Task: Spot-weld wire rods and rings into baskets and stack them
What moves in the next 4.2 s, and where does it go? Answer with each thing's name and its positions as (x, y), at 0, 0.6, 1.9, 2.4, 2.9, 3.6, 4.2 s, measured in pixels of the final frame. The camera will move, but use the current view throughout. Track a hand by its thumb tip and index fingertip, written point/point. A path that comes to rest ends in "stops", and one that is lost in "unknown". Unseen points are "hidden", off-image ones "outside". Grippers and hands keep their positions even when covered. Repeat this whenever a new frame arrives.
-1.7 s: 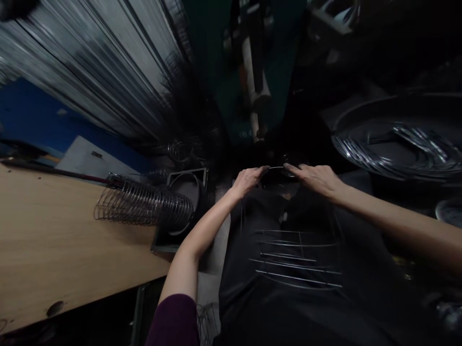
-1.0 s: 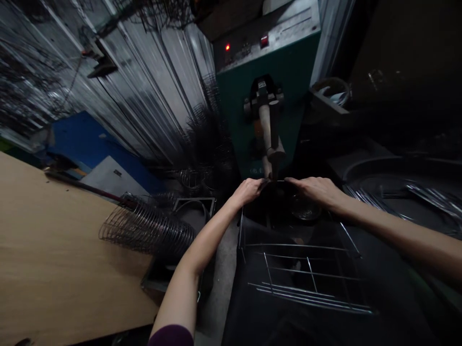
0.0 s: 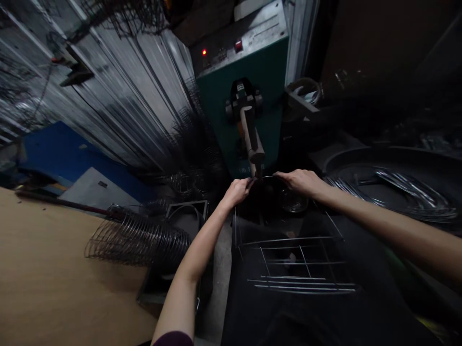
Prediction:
round wire basket with arched handle: (292, 250) (278, 241) (271, 224) (273, 204) (256, 200) (250, 194) (248, 194)
left hand: (255, 182)/(255, 187) (246, 185)/(247, 189) (241, 218)/(244, 219) (241, 205)/(245, 205) (233, 201)/(234, 197) (225, 201)/(228, 197) (223, 199)/(227, 197)
right hand: (285, 181)/(274, 177) (289, 182)/(287, 189) (443, 225)/(436, 225) unknown

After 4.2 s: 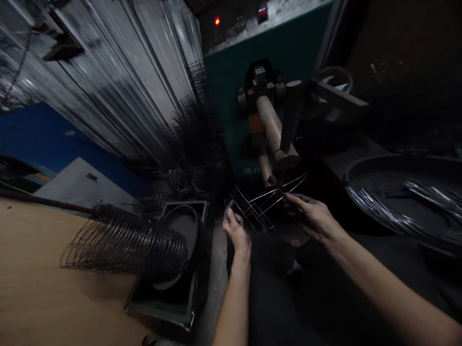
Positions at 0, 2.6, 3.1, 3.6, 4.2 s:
round wire basket with arched handle: (260, 204) (281, 222) (274, 218) (267, 215) (260, 212)
left hand: (229, 207)/(232, 203) (246, 221)/(251, 228) unknown

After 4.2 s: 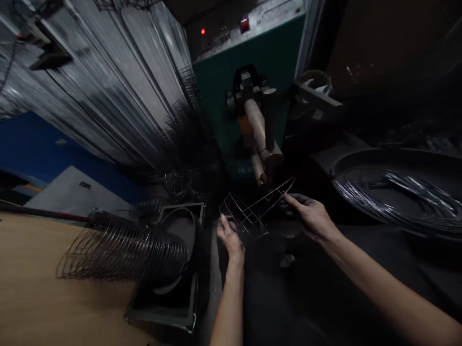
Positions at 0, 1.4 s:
left hand: (222, 215)/(230, 220) (220, 206)/(226, 213)

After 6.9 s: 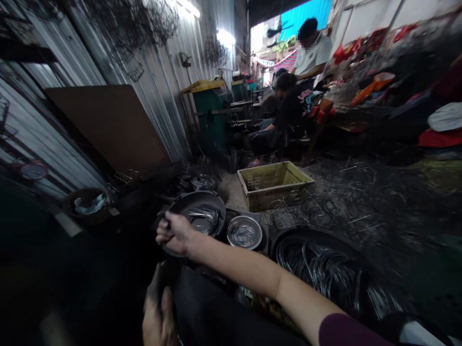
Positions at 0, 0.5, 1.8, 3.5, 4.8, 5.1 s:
curved wire rod: (166, 219) (128, 332) (94, 342) hidden hidden hidden
left hand: (165, 288)/(162, 274) (116, 319)/(126, 310) outside outside outside (154, 333)/(150, 306)
right hand: (165, 211)/(159, 215) (142, 345)/(134, 337) outside unknown

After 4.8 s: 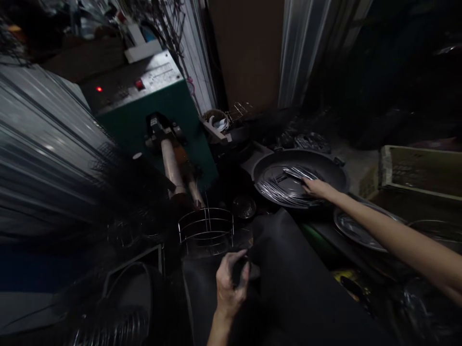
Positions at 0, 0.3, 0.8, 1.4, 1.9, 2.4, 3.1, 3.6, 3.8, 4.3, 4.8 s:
round wire basket: (206, 231) (206, 231) (206, 231) (213, 231) (209, 237) (206, 232) (214, 232) (281, 327) (251, 294) (252, 281) (252, 279)
curved wire rod: hidden hidden hidden hidden hidden hidden hidden (236, 222) (226, 218) (230, 228) (230, 227)
curved wire rod: hidden (292, 184) (248, 203) (221, 174) (200, 206) (204, 203) (209, 197) (241, 220) (230, 218) (239, 227) (241, 230)
left hand: (245, 264)/(246, 251) (267, 229)/(264, 212) (249, 235)/(258, 239) (199, 238)/(180, 211) (193, 236)/(169, 219) (190, 231)/(166, 215) (198, 239)/(178, 216) (209, 283)/(195, 254) (227, 276)/(236, 260) (241, 247)/(245, 241) (239, 245)/(241, 246)

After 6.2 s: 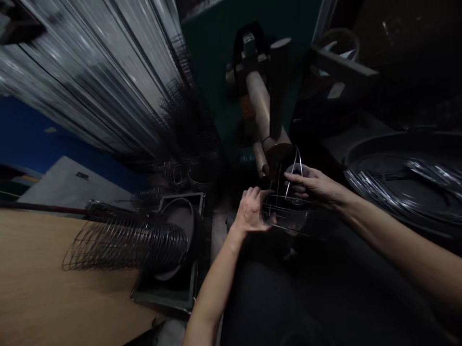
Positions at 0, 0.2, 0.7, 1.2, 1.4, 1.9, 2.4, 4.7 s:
round wire basket: (287, 211) (282, 206) (275, 198) (275, 197) (275, 199) (271, 198) (269, 196) (321, 322)
curved wire rod: (292, 171) (286, 167) hidden hidden hidden hidden hidden (279, 189)
curved wire rod: (300, 163) (295, 161) hidden hidden hidden hidden hidden (282, 189)
left hand: (276, 218)/(273, 195) (271, 209)/(266, 185) (264, 199)/(250, 175) (261, 196)/(247, 172) (257, 196)/(243, 177) (255, 193)/(234, 172) (254, 191)/(240, 171) (266, 196)/(267, 191)
right hand: (282, 178)/(289, 174) (276, 169)/(284, 167) (267, 164)/(281, 159) (274, 147)/(286, 156) (273, 154)/(283, 157) (265, 159)/(278, 157) (266, 145)/(280, 148) (303, 197)/(285, 184)

